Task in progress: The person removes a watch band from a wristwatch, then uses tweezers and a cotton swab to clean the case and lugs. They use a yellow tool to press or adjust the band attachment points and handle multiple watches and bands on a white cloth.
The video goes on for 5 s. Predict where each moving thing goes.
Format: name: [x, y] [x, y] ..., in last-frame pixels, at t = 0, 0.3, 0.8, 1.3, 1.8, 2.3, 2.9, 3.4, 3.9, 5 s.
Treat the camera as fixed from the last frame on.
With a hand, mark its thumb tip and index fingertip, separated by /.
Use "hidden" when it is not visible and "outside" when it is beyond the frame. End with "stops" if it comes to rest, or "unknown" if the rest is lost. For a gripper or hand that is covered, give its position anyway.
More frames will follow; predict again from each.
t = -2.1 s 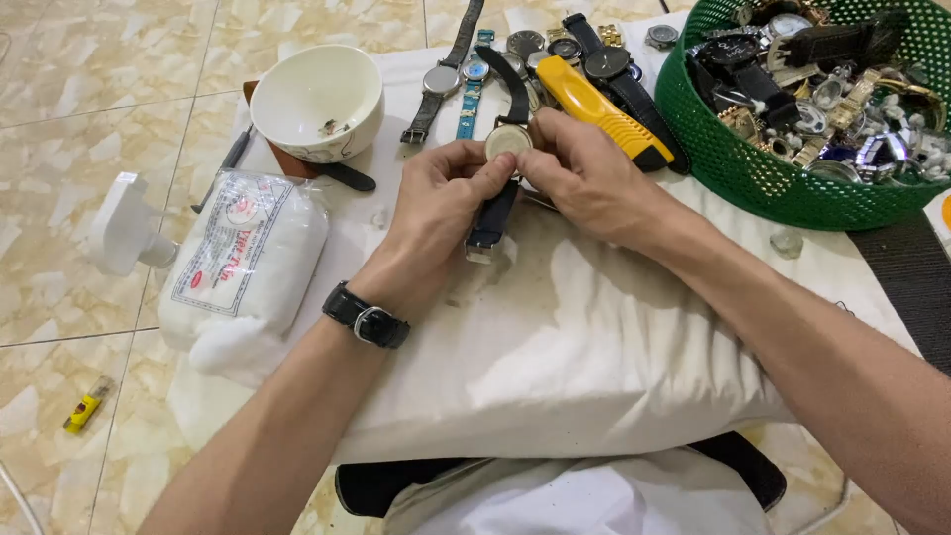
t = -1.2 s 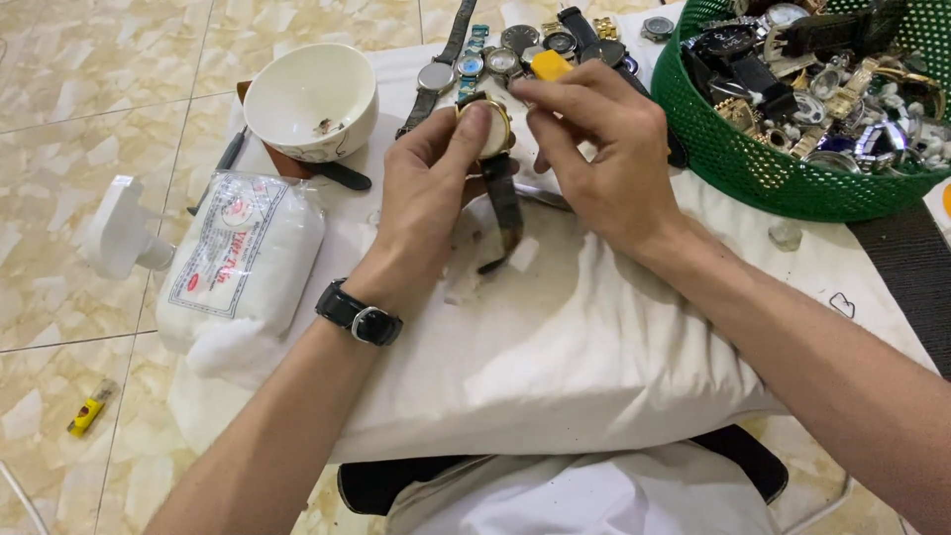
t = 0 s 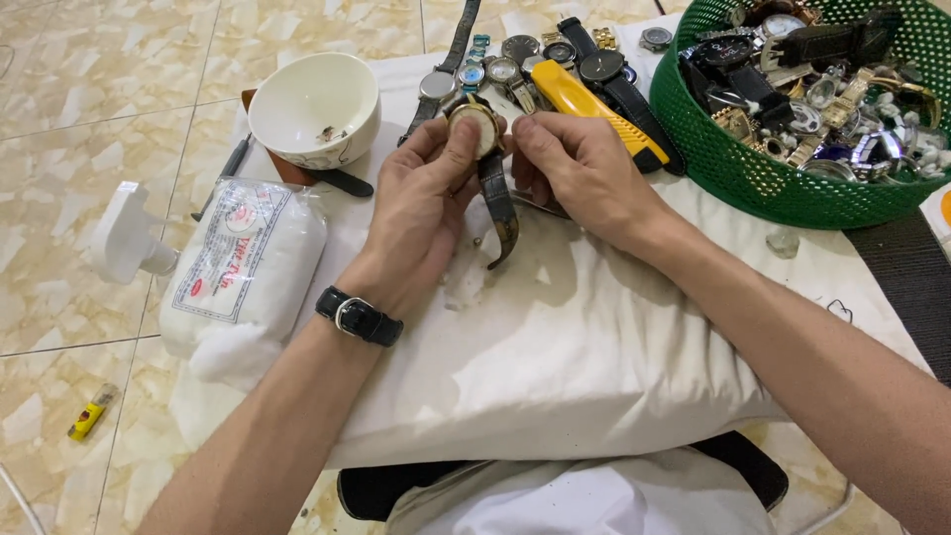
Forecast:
gold watch with white dial and dark strap: [474, 129] [443, 107] [433, 108] [432, 109] [433, 118] [410, 136] [482, 161] [490, 165] [486, 165] [533, 225]
silver-backed watch with dark dial and worn strap: [437, 86] [437, 86] [437, 86] [437, 86] [437, 86] [437, 86] [437, 86] [437, 86] [437, 86] [430, 66]
left hand: [469, 121]/[475, 119] [434, 102]/[452, 100] [417, 97]/[442, 96] [410, 98]/[446, 95] [413, 104]/[435, 113] [390, 81]/[424, 129] [515, 146]/[507, 116] [528, 158]/[517, 121] [523, 151]/[511, 129] [419, 111]/[433, 68]
right hand: [514, 126]/[512, 177] [506, 164]/[524, 197] [510, 148]/[523, 148] [500, 139]/[528, 144] [519, 136]/[519, 115] [505, 153]/[513, 112] [550, 148]/[522, 127] [552, 124]/[522, 111] [542, 111]/[530, 142] [507, 137]/[520, 179]

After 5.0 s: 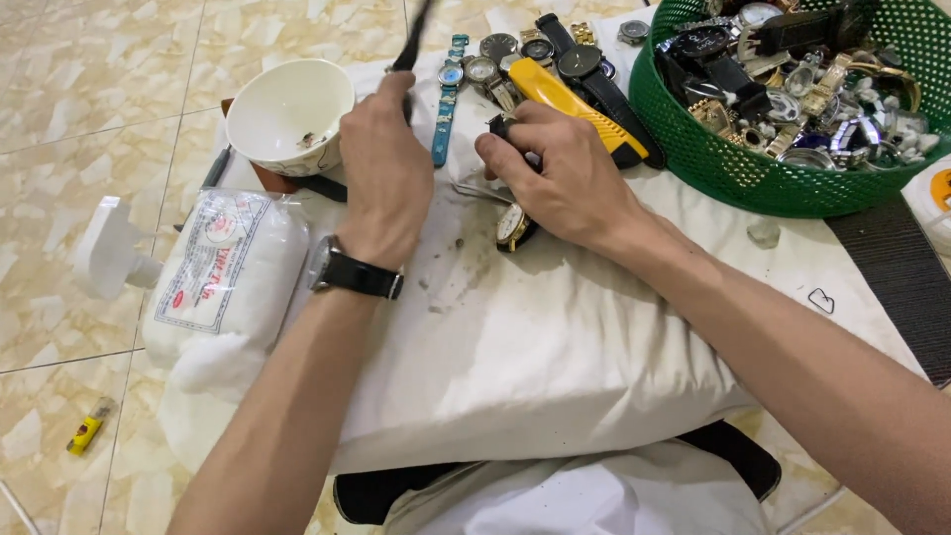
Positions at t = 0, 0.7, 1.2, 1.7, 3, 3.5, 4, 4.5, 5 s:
gold watch with white dial and dark strap: [513, 226] [539, 209] [535, 214] [552, 210] [549, 212] [562, 204] stops
silver-backed watch with dark dial and worn strap: [401, 71] [442, 131] [444, 139] stops
loose black watch strap: [318, 186] [318, 186] [311, 184] [303, 181] [408, 174] [463, 122] [464, 138] [436, 133] [447, 126]
left hand: [396, 116]/[408, 72] [428, 153]/[442, 134] [378, 185]/[404, 161] [381, 205]/[386, 210] [396, 202]/[387, 164] [463, 102]/[458, 158] [463, 118]/[434, 160] [441, 85]/[455, 89] [423, 112]/[396, 55]
right hand: [482, 140]/[498, 180] [511, 104]/[493, 126] [500, 108]/[485, 144] [513, 112]/[483, 142] [505, 147]/[526, 110] [511, 118]/[486, 108] [508, 124]/[486, 112] [505, 130]/[491, 110] [523, 117]/[501, 93]

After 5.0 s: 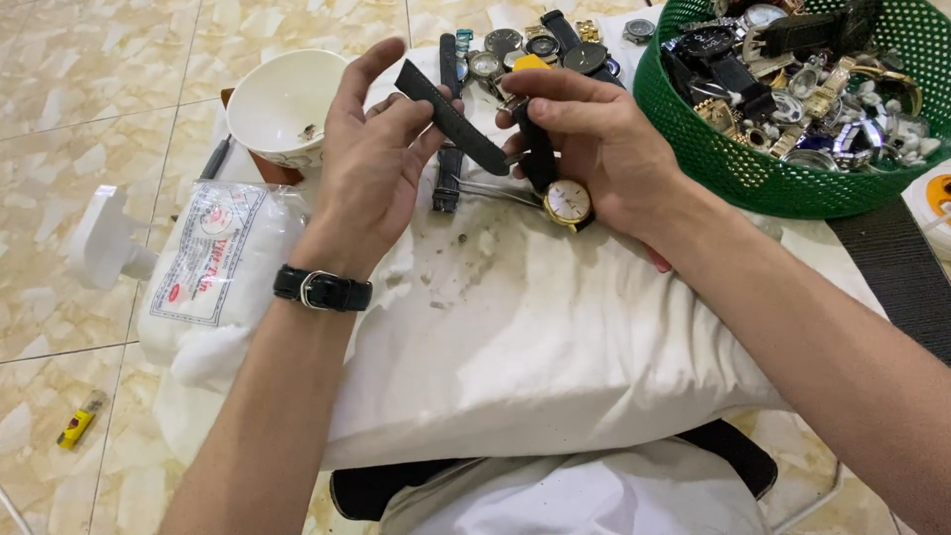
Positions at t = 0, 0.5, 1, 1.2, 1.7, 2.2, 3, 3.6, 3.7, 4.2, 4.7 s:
loose black watch strap: [453, 120] [462, 134] [465, 115] [476, 121] [474, 102] [475, 110] [480, 111] [485, 109] [485, 110] hidden hidden
left hand: [429, 106]/[402, 47] [446, 159]/[481, 95] [465, 131]/[454, 120] [471, 133]/[474, 114] [462, 117]/[469, 95] [474, 117]/[479, 101] [492, 113]/[490, 103] [484, 116]/[483, 109] [479, 112]/[484, 111] [489, 130]/[486, 130] [396, 156]/[401, 110]
right hand: [530, 113]/[509, 88] [527, 121]/[505, 95] [536, 107]/[516, 78] [536, 98]/[518, 67] [537, 100]/[515, 68] [534, 107]/[509, 77] [538, 104]/[505, 80] [500, 120]/[495, 140] [499, 119]/[497, 146] [507, 109]/[487, 106] [525, 87]/[499, 106]

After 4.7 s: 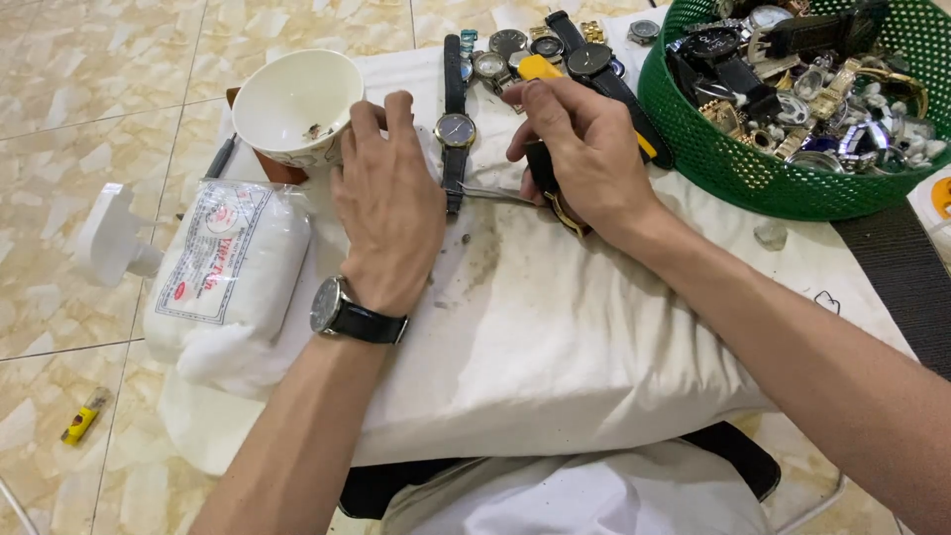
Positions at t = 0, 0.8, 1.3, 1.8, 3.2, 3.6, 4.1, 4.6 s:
gold watch with white dial and dark strap: [565, 213] [515, 169] [464, 113] [446, 104] [391, 96] [423, 67] hidden hidden
silver-backed watch with dark dial and worn strap: [455, 131] [455, 131] hidden hidden [452, 127] [469, 129] [477, 116] [495, 115]
metal tweezers: [505, 196] [505, 196] [505, 196] [505, 196] [500, 210] [507, 201] [518, 162] [524, 176]
left hand: [400, 155]/[405, 109] [524, 164]/[526, 111] [456, 96]/[484, 75] [447, 85]/[463, 99] [407, 26]/[403, 38] [423, 87]/[406, 36] [433, 88]/[411, 71] [421, 99]/[418, 96]
right hand: [530, 87]/[504, 105] [570, 47]/[522, 85] [525, 132]/[517, 109] [544, 91]/[548, 85] [455, 228]/[434, 186] [468, 206]/[474, 182] [504, 170]/[507, 143] [495, 177]/[495, 164]

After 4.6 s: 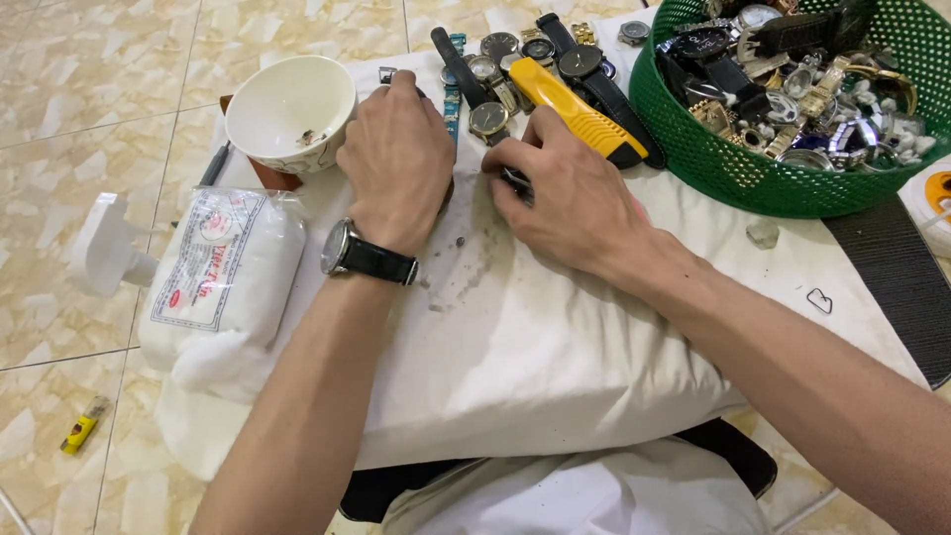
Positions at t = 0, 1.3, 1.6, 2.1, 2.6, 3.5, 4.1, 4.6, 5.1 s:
silver-backed watch with dark dial and worn strap: [487, 119] [455, 98] [445, 78] [509, 71] [525, 122] [518, 223] [514, 225] [501, 214] [502, 210]
metal tweezers: [516, 180] [548, 140] [565, 161] [576, 137] [586, 145] [591, 190] [541, 212] [519, 198] [518, 198]
left hand: [415, 103]/[411, 101] [456, 135]/[449, 148] [420, 112]/[432, 103] [472, 127]/[484, 110] [527, 171]/[508, 126] [455, 250]/[456, 220] [457, 246]/[438, 244] [385, 193]/[396, 172] [337, 273]/[342, 273]
right hand: [489, 180]/[489, 167] [548, 143]/[561, 147] [555, 134]/[562, 141] [566, 95]/[561, 73] [564, 109]/[569, 86] [570, 209]/[585, 211] [518, 226]/[531, 222] [494, 211]/[513, 205] [491, 241]/[492, 189]

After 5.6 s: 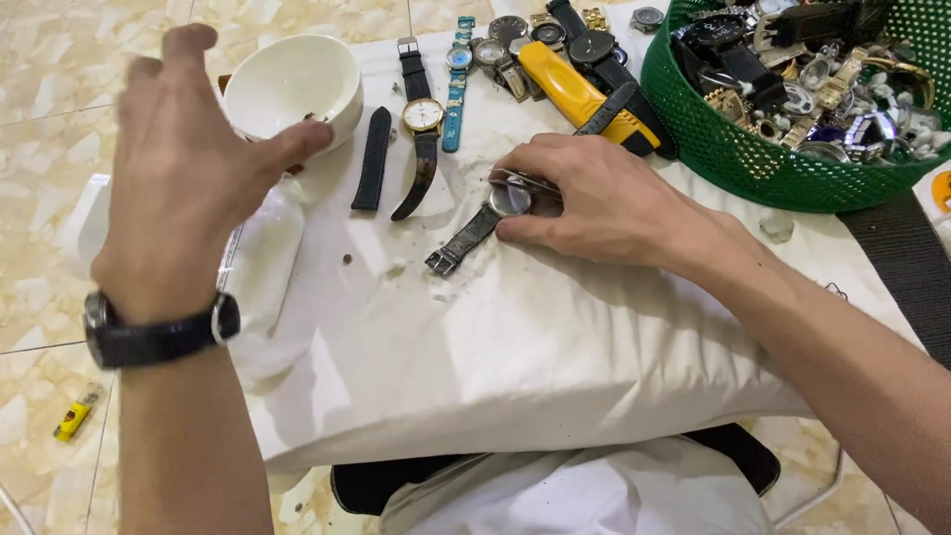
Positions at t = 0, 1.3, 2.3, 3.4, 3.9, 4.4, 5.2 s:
silver-backed watch with dark dial and worn strap: [510, 198] [507, 172] [507, 169] stops
metal tweezers: [528, 181] [552, 140] [537, 150] [539, 144] [543, 145] [540, 140] [570, 131]
left hand: [329, 142]/[207, 38] [485, 212]/[480, 184] [534, 186]/[497, 162] [532, 178]/[491, 153] [537, 178]/[494, 152] [532, 173]/[496, 152] [530, 182]/[489, 153]
right hand: [498, 228]/[504, 178] [531, 168]/[526, 141] [523, 158]/[510, 133] [529, 150]/[517, 130] [531, 147]/[519, 128] [532, 146]/[519, 128] [544, 134]/[534, 103]

